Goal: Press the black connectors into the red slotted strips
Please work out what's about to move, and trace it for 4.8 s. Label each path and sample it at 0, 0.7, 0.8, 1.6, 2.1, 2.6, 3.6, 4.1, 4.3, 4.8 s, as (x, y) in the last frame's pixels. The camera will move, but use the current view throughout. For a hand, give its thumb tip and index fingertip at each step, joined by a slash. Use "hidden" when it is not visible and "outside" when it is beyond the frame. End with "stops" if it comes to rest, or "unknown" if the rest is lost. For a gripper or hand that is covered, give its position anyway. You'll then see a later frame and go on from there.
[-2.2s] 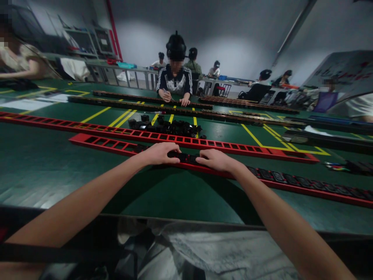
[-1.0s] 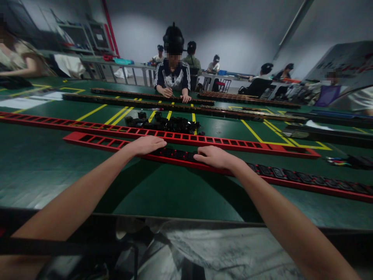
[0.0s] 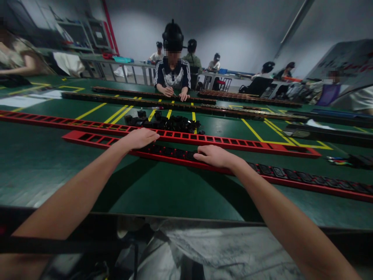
left hand: (159, 136)/(154, 143) (159, 138)/(156, 144) (160, 136)/(156, 141) (169, 142)/(164, 145) (169, 142)/(165, 145) (170, 142)/(166, 145) (170, 142)/(165, 147) stops

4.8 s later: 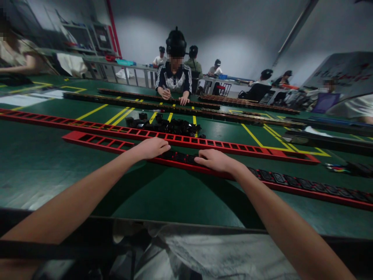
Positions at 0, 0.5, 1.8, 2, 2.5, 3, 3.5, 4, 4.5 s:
left hand: (170, 147)/(165, 152) (171, 148)/(165, 155) (172, 148)/(164, 154) (172, 148)/(164, 154) (172, 148)/(165, 154) (172, 148)/(165, 154) (173, 148)/(164, 154) (173, 149)/(165, 155) (176, 156)/(167, 155)
right hand: (194, 160)/(202, 163) (194, 160)/(202, 164) (177, 157)/(184, 160) stops

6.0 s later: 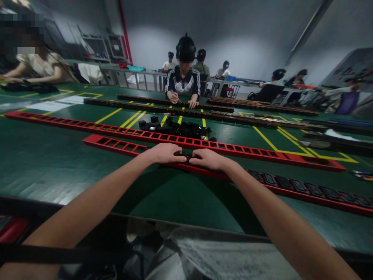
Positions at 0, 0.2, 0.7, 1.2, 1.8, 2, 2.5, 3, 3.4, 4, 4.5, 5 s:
left hand: (187, 159)/(178, 157) (188, 159)/(179, 157) (186, 157)/(179, 158) (177, 155)/(169, 157) (178, 154)/(170, 157) (177, 150)/(167, 155) (175, 148)/(168, 153) (172, 147)/(167, 151) (174, 153)/(172, 153) stops

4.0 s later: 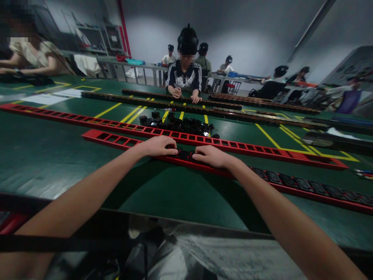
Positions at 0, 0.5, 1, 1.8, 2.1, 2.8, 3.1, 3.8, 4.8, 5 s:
left hand: (178, 153)/(175, 152) (178, 153)/(175, 152) (178, 152)/(175, 152) (178, 152)/(175, 152) (179, 152)/(175, 152) (179, 153)/(175, 152) (178, 152)/(174, 153) (166, 149)/(164, 150) (170, 149)/(166, 151) (169, 151)/(166, 151)

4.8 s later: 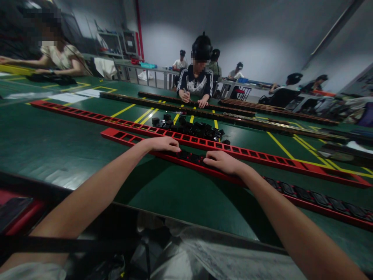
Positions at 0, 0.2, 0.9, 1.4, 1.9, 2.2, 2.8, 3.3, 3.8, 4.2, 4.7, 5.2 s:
red strip with black connectors: (238, 177) (239, 177) (218, 166) (225, 171) (230, 172) (231, 171) (231, 171) stops
left hand: (181, 151)/(176, 152) (180, 153)/(177, 152) (181, 151)/(177, 151) (177, 148)/(173, 150) (170, 148)/(169, 149) (166, 147)/(167, 148) (167, 148)/(168, 148) (167, 148)/(167, 148) (168, 150)/(168, 149) (169, 149)/(168, 149) (170, 148)/(169, 149) (167, 150)/(168, 148)

